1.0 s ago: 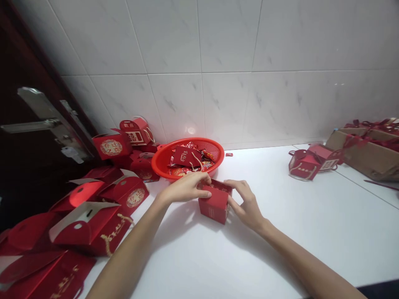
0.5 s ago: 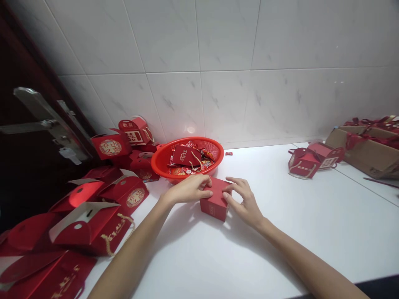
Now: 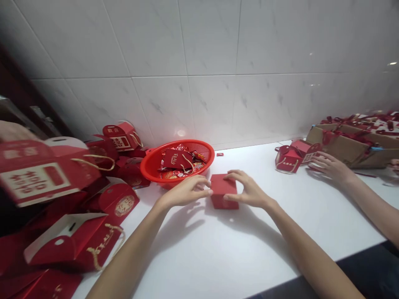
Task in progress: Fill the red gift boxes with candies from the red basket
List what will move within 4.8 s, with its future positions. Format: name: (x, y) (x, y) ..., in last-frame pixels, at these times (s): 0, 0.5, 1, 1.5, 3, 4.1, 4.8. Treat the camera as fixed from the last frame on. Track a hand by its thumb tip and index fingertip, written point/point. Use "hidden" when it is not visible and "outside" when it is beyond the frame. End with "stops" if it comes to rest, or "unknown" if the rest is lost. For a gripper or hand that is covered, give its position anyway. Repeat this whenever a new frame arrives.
plain red square gift box: (224, 191) (290, 170) (299, 169) stops
red gift box with rope handles: (176, 161) (176, 161) (176, 160) (176, 162) (212, 210) (210, 201) (206, 213)
left hand: (213, 192)/(210, 190) (208, 194)/(208, 191) (185, 163)/(190, 155) (184, 158)/(188, 159) (216, 171)/(221, 169) (193, 186)/(203, 181) (186, 195)/(196, 198)
right hand: (225, 194)/(225, 180) (286, 166)/(296, 164) (291, 160)/(310, 150) (254, 171)/(255, 159) (221, 199)/(218, 183) (208, 179)/(206, 174) (228, 191)/(215, 192)

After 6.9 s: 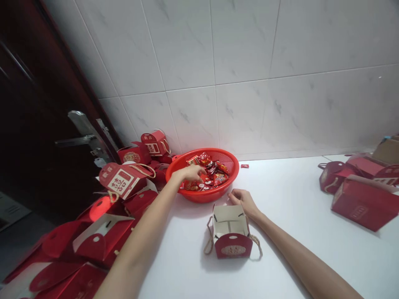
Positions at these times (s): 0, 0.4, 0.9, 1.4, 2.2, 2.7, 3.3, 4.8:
white and red candy packet: hidden hidden hidden hidden (195, 179) (200, 174) (224, 161) (206, 185)
left hand: (201, 183)/(206, 176) (200, 180)/(204, 177) (203, 175)/(209, 174) (204, 178)/(206, 181) (197, 179)/(199, 181) (200, 173)/(202, 173) (214, 168)/(214, 171) (186, 178)/(189, 178)
right hand: (228, 194)/(233, 203) (229, 194)/(233, 202) (229, 194)/(234, 202) (229, 194)/(233, 203) (228, 194)/(234, 203) (228, 194)/(233, 203) (231, 166)/(228, 170) (214, 186)/(212, 187)

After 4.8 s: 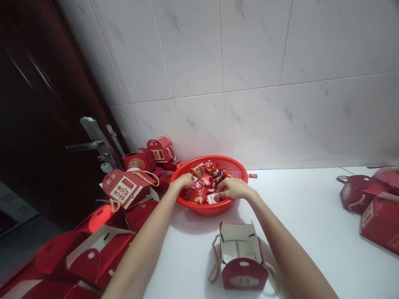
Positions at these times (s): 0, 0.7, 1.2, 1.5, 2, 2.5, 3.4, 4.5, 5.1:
bunch of red wrapped candies: hidden hidden (220, 166) (226, 166) (241, 163) stops
left hand: (191, 187)/(194, 187) (199, 183)/(202, 180) (218, 165)/(218, 158) (223, 159)/(223, 157) (225, 183)/(228, 180) (205, 175)/(209, 175) (203, 174)/(208, 171) (212, 173)/(220, 169) (207, 175)/(216, 172)
right hand: (220, 197)/(219, 198) (217, 188)/(215, 183) (219, 168)/(221, 166) (225, 164)/(225, 164) (240, 161)/(241, 160) (239, 160)/(240, 160) stops

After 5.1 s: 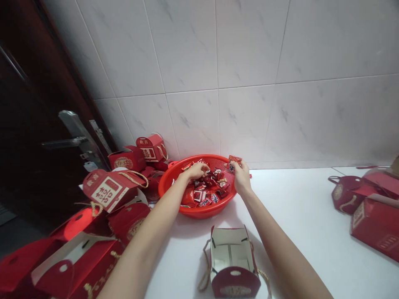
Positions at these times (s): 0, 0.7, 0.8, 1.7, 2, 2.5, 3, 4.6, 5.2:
bunch of red wrapped candies: (234, 163) (234, 163) (234, 163) (233, 163) (233, 163) (233, 163) (226, 165) stops
left hand: (200, 175)/(210, 172) (209, 187)/(217, 186) (204, 182)/(212, 182) (203, 204)/(205, 196) (215, 182)/(215, 181) (217, 166)/(214, 171) (221, 161)/(219, 163) unknown
right hand: (231, 161)/(232, 161) (231, 161)/(231, 161) (231, 162)/(231, 161) (230, 162)/(230, 161) (230, 162)/(230, 161) (230, 161)/(230, 161) (223, 162)/(222, 161) (226, 161)/(227, 163) (226, 161)/(227, 163)

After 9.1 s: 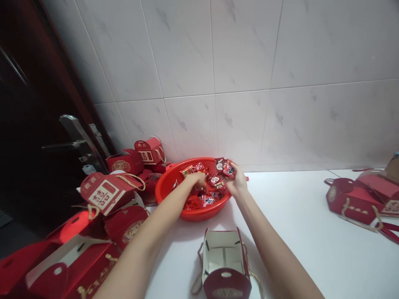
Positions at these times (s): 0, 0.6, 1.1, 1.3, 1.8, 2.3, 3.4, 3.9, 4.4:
bunch of red wrapped candies: (225, 168) (225, 168) (226, 169) (225, 168) (225, 168) (224, 168) (231, 188) (233, 187) (239, 186)
left hand: (206, 193)/(204, 188) (200, 181)/(205, 180) (203, 183)/(212, 183) (205, 185)/(215, 180) (208, 186)/(211, 186) (216, 171)/(212, 167) (218, 192)/(214, 181) (216, 186)/(208, 180) (217, 186)/(209, 176)
right hand: (229, 163)/(230, 162) (228, 163)/(230, 162) (229, 163)/(230, 162) (229, 163)/(231, 162) (229, 163)/(231, 162) (225, 163)/(228, 162) (220, 190)/(224, 181) (222, 184)/(228, 176) (227, 183)/(233, 176)

